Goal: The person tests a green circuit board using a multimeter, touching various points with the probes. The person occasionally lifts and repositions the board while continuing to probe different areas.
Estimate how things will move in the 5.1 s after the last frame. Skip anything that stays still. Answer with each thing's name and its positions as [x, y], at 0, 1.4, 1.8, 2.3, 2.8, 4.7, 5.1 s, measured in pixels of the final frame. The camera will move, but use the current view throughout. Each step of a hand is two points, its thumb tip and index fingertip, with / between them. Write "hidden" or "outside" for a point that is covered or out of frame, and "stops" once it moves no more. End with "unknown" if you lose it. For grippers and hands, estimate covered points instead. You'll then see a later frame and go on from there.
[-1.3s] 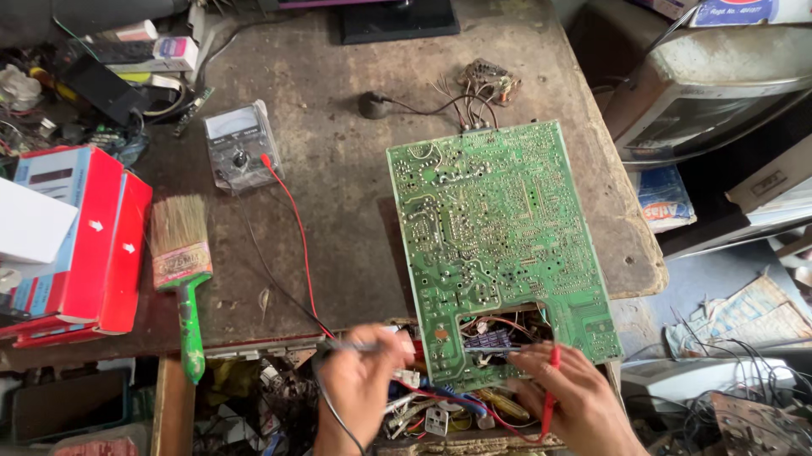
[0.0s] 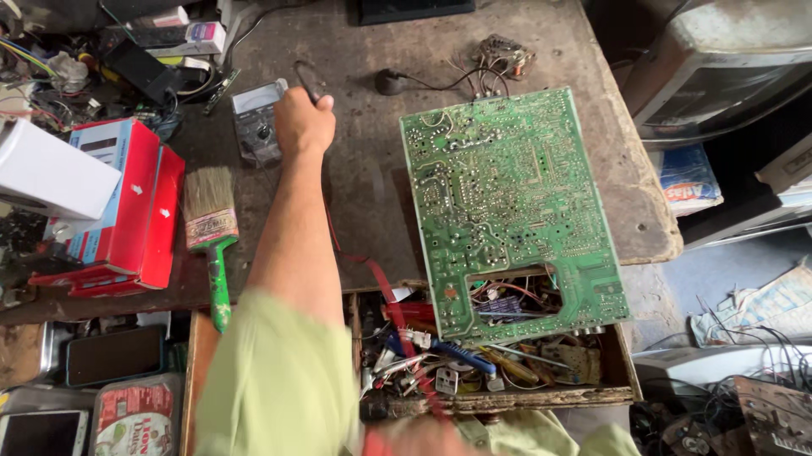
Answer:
green circuit board: [511, 213] [511, 213] [511, 213] [511, 213] [511, 213] [511, 213] [530, 240]
red multimeter probe: [376, 441] [417, 91] [479, 60] [485, 360] [692, 236] hidden [634, 374]
black multimeter probe: [311, 89] [387, 60] [451, 24] [443, 347] [239, 162] hidden [419, 267]
left hand: [339, 79]/[321, 87] [511, 301]/[474, 299] [486, 407]/[491, 387] [393, 333]/[412, 295] [228, 169]/[262, 153] [43, 254]/[66, 244] [451, 260]/[444, 246]
right hand: [393, 443]/[413, 414] [380, 53]/[402, 74] outside/[426, 18] [434, 366]/[441, 352] [751, 258]/[624, 244] [630, 267]/[638, 242] [609, 369]/[619, 350]

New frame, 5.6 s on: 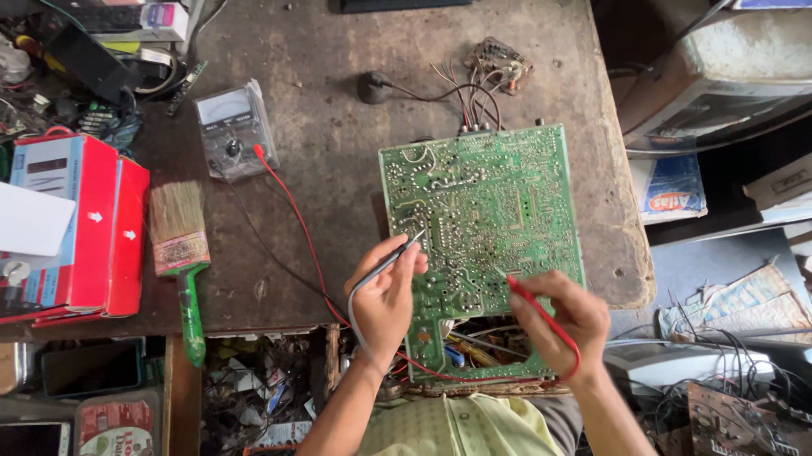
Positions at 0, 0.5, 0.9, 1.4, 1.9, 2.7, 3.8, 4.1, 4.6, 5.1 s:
red multimeter probe: [538, 308] [499, 253] [497, 236] [504, 255] [494, 244] [500, 248] [498, 247] [495, 250] stops
black multimeter probe: [384, 263] [410, 240] [398, 229] [419, 239] [416, 240] [429, 244] [438, 246] [435, 249] [421, 177] [426, 188]
left hand: [414, 252]/[408, 237] [434, 230]/[421, 223] [427, 219]/[416, 213] [441, 228]/[428, 220] [440, 227]/[428, 220] [450, 236]/[440, 223] [457, 235]/[445, 221] [455, 238]/[445, 226] [452, 193]/[438, 189] [456, 204]/[439, 202]
right hand: [518, 297]/[524, 284] [480, 240]/[484, 237] [482, 232]/[488, 223] [485, 240]/[495, 242] [482, 237]/[487, 229] [483, 235]/[492, 235] [482, 236]/[486, 232] [479, 240]/[484, 237] [474, 246]/[482, 245] [472, 243]/[480, 242]

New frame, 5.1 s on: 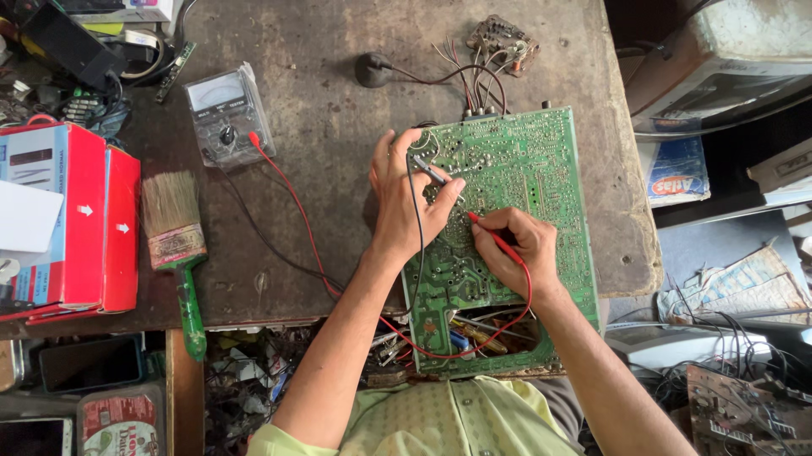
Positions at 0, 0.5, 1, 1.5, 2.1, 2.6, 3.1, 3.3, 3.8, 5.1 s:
red multimeter probe: [497, 238] [497, 233] [502, 231] [508, 236] [505, 236] [502, 238] [500, 238] [500, 238] [514, 218] [497, 217]
black multimeter probe: [430, 171] [431, 172] [436, 171] [411, 203] [422, 216] [425, 222] [427, 222] [426, 222] [375, 223] [398, 202]
left hand: [462, 188]/[444, 185] [461, 187]/[445, 182] [465, 188]/[446, 184] [447, 192]/[433, 194] [452, 207]/[439, 208] [454, 209]/[440, 208] [454, 210]/[440, 208] [455, 209]/[441, 206] [402, 198]/[400, 192] [426, 183]/[423, 183]
right hand: [478, 227]/[487, 226] [479, 223]/[486, 222] [484, 219]/[490, 217] [492, 223]/[500, 224] [489, 222]/[496, 223] [487, 227]/[492, 227] [485, 228]/[490, 226] [485, 227]/[490, 226] [495, 208]/[494, 198] [481, 210]/[484, 206]

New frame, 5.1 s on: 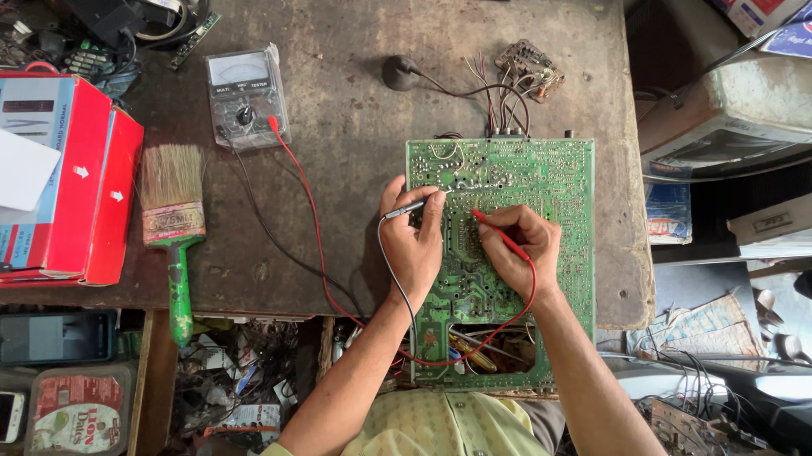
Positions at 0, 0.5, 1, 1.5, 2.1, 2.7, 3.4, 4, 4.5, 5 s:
red multimeter probe: [501, 236] [525, 218] [527, 211] [530, 227] [540, 184] hidden hidden [522, 312] [500, 321] [500, 323]
black multimeter probe: [409, 208] [429, 196] [445, 187] [447, 200] [455, 185] [473, 192] [483, 197] [407, 285] [395, 296] [400, 299]
left hand: [439, 193]/[434, 193] [454, 184]/[448, 184] [462, 189]/[453, 191] [465, 202]/[456, 204] [469, 189]/[462, 194] [482, 198]/[471, 191] [499, 207]/[490, 204] [442, 274]/[433, 267] [431, 285]/[423, 277] [434, 288]/[426, 276]
right hand: [486, 227]/[489, 223] [507, 210]/[512, 207] [517, 214]/[518, 215] [517, 223]/[520, 227] [543, 186]/[545, 188] [513, 193]/[515, 200] [533, 191]/[536, 202] [495, 288]/[505, 290] [479, 309]/[488, 309] [484, 313]/[486, 308]

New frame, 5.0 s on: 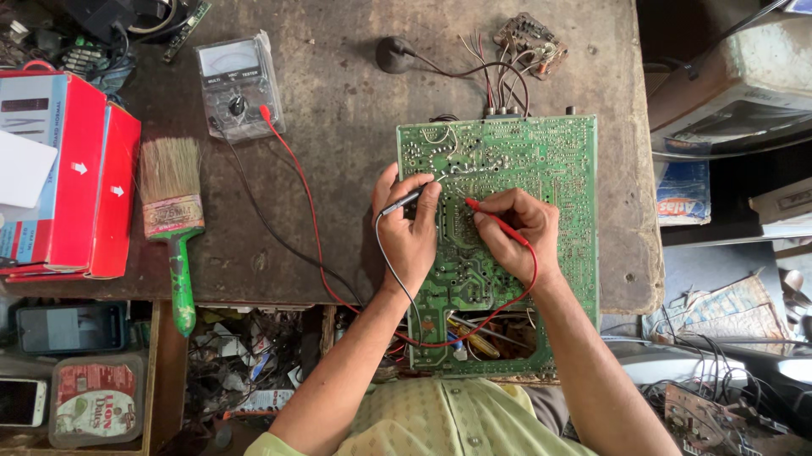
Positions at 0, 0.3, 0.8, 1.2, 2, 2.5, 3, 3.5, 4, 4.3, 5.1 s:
red multimeter probe: [497, 222] [496, 220] [493, 216] [490, 218] [512, 218] [498, 221] [495, 219] [494, 219] [491, 221] [492, 220] [539, 220]
black multimeter probe: [405, 200] [406, 201] [408, 201] [410, 201] [405, 205] [401, 207] [400, 205] [402, 204] [406, 204] [407, 203] [401, 174]
left hand: [434, 187]/[428, 181] [435, 188]/[430, 183] [436, 189]/[430, 184] [439, 188]/[431, 184] [435, 194]/[428, 189] [433, 195]/[428, 193] [433, 193]/[429, 191] [434, 192]/[429, 188] [435, 192]/[431, 189] [441, 192]/[435, 190] [430, 165]/[425, 159]
right hand: [482, 215]/[484, 208] [480, 212]/[481, 206] [473, 205]/[474, 197] [474, 212]/[478, 205] [494, 208]/[495, 203] [484, 213]/[486, 207] [480, 211]/[483, 203] [479, 210]/[482, 202] [477, 216]/[478, 208] [477, 216]/[479, 209] [519, 208]/[524, 198]

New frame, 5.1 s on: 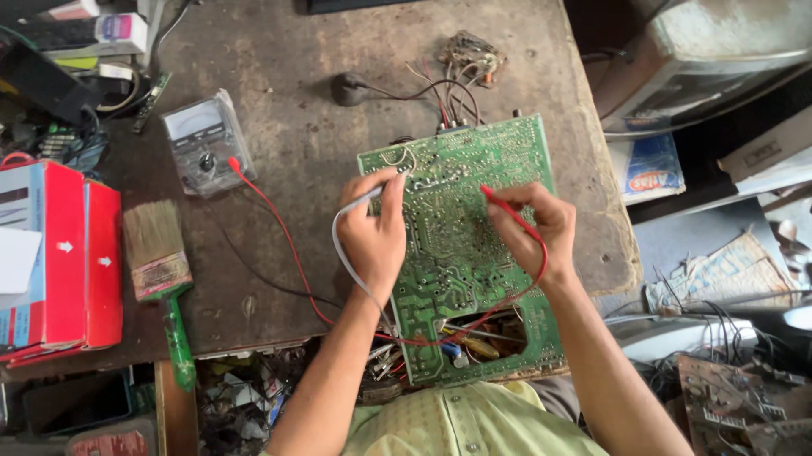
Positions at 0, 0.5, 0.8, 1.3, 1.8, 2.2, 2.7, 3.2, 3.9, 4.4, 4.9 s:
red multimeter probe: [511, 213] [497, 214] [493, 213] [489, 207] [489, 206] [492, 207] [498, 207] [494, 206] [499, 198] [500, 211] [495, 210]
black multimeter probe: [373, 193] [411, 150] [421, 153] [422, 158] [427, 158] [432, 160] [417, 156] stops
left hand: [398, 179]/[393, 175] [450, 155]/[435, 150] [456, 160]/[441, 158] [454, 163]/[442, 160] [454, 165]/[446, 163] [456, 165]/[448, 163] [447, 162]/[438, 160] [446, 166]/[436, 164] stops
right hand: [490, 205]/[492, 195] [482, 202]/[487, 194] [481, 206]/[484, 198] [476, 201]/[480, 189] [479, 201]/[478, 194] [479, 199]/[479, 192] [482, 191]/[485, 186] [479, 194]/[482, 187] [485, 188]/[488, 182] [487, 197]/[489, 191] [481, 197]/[483, 193]

